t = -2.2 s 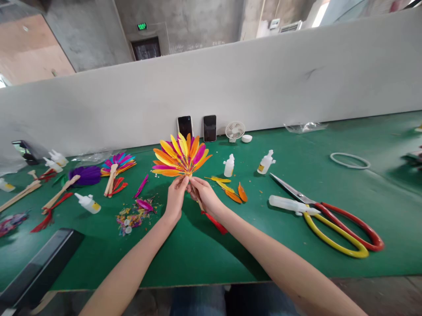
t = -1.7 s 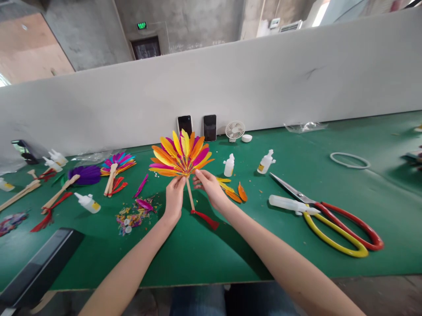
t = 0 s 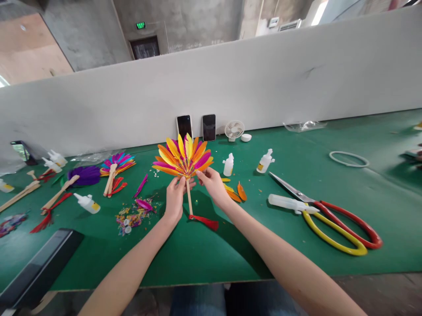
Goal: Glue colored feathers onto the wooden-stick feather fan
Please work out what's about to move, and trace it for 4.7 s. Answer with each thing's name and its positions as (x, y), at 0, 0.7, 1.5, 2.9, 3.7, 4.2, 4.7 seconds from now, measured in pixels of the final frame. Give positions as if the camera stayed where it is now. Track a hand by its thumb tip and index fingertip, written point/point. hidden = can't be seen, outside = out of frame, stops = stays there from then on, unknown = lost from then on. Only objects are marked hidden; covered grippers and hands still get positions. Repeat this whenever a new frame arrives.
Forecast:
right hand: (195, 170)/(201, 176) (196, 169)/(201, 176) (190, 176)/(193, 178) (188, 179)/(191, 177) stops

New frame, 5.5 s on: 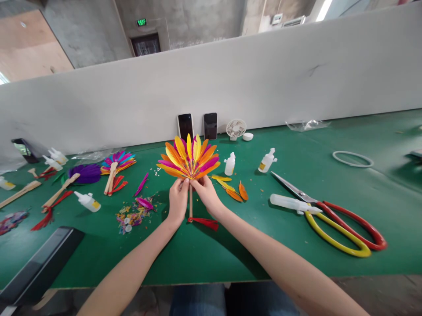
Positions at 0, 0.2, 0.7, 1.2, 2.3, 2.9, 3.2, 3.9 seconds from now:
yellow, orange and magenta feather fan: (190, 164) (190, 164) (190, 164) (190, 164) (187, 162) (183, 162) (177, 161) (176, 163)
left hand: (189, 178)/(192, 181) (189, 178)/(192, 181) (189, 178)/(192, 181) (187, 177)/(191, 185) (189, 176)/(191, 175) (186, 175)/(188, 175) (181, 174)/(184, 175) (183, 175)/(187, 174)
right hand: (190, 180)/(192, 177) (190, 180)/(193, 177) (190, 180)/(193, 177) (190, 180)/(193, 177) (197, 168)/(201, 176) (197, 168)/(199, 177) (182, 182)/(188, 184) (186, 185)/(188, 186)

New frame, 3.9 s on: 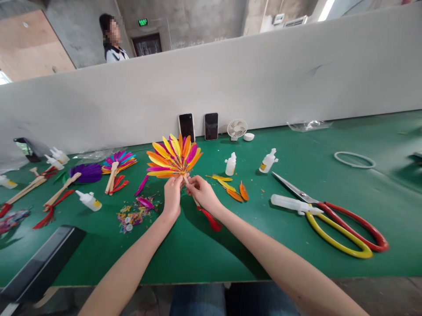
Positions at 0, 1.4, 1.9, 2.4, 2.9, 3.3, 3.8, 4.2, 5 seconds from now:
yellow, orange and magenta feather fan: (177, 162) (178, 157) (178, 156) (171, 154) (173, 155) (173, 155) (174, 156) (177, 156) (170, 156)
orange feather: (235, 196) (235, 196) (235, 196) (235, 196) (235, 196) (235, 196) hidden hidden (211, 179)
right hand: (187, 184)/(189, 185) (192, 177)/(189, 179) (208, 166)/(211, 171) (221, 158)/(223, 165) (228, 160)/(226, 165) (228, 169)/(227, 172) (225, 188)/(221, 191) (217, 179)/(216, 181) (215, 175)/(213, 177)

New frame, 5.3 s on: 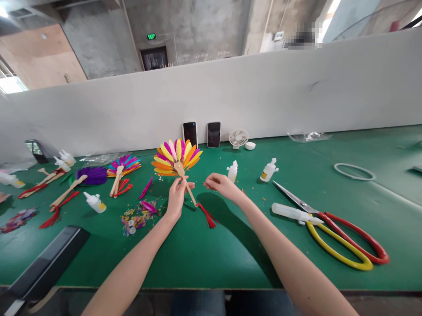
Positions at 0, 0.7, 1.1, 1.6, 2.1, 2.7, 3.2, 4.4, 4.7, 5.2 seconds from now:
yellow, orange and magenta feather fan: (177, 163) (189, 156) (174, 173) (185, 158) (199, 148) (199, 148) (197, 148) (191, 150) stops
broad magenta feather: (149, 207) (149, 207) (149, 207) (149, 207) (149, 207) (149, 207) (149, 207) (152, 207) (153, 207) (160, 197)
slim magenta feather: (146, 188) (146, 188) (149, 183) (154, 177) (168, 181) (166, 194) stops
small magenta feather: hidden hidden hidden (157, 171) (184, 194) stops
left hand: (187, 178)/(188, 177) (175, 180)/(174, 177) (143, 189)/(144, 187) (155, 178)/(155, 179) (172, 184)/(167, 183) (170, 188)/(170, 191) (145, 201)/(141, 200) (144, 203)/(145, 202) (151, 199)/(147, 200) (157, 189)/(152, 192)
right hand: (207, 182)/(207, 186) (199, 187)/(199, 189) (200, 188)/(198, 189) (203, 179)/(205, 182) (207, 178)/(209, 180) (207, 179)/(210, 182) (207, 178)/(209, 180) stops

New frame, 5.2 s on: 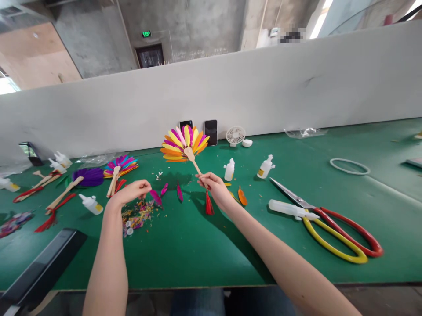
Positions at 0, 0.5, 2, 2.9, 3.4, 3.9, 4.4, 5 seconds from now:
yellow, orange and magenta feather fan: (187, 149) (187, 147) (169, 158) (183, 157) (183, 158) (183, 157) (185, 158) (187, 160)
broad magenta feather: (156, 197) (188, 186) (209, 174) (216, 171) (222, 161) (216, 149) (210, 145) (212, 147)
left hand: (153, 190)/(149, 192) (183, 179)/(182, 182) (189, 177)/(195, 178) (192, 182)/(191, 177) (192, 179)/(190, 179) stops
right hand: (201, 178)/(203, 180) (200, 178)/(202, 180) (203, 178)/(201, 177) (209, 167)/(206, 168) (226, 153)/(223, 163) (218, 143)/(223, 149) (210, 140)/(207, 146) (213, 142)/(214, 147)

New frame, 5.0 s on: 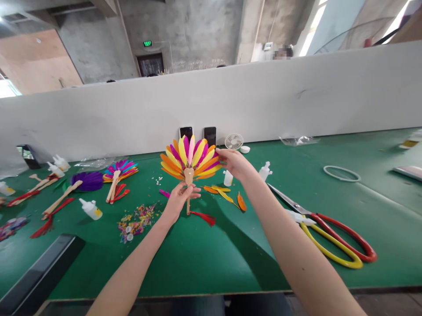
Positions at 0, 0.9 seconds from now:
broad magenta feather: (214, 154) (225, 162)
left hand: (195, 185)/(194, 186) (186, 179)/(188, 183)
right hand: (215, 149)/(215, 153) (232, 153)/(237, 159)

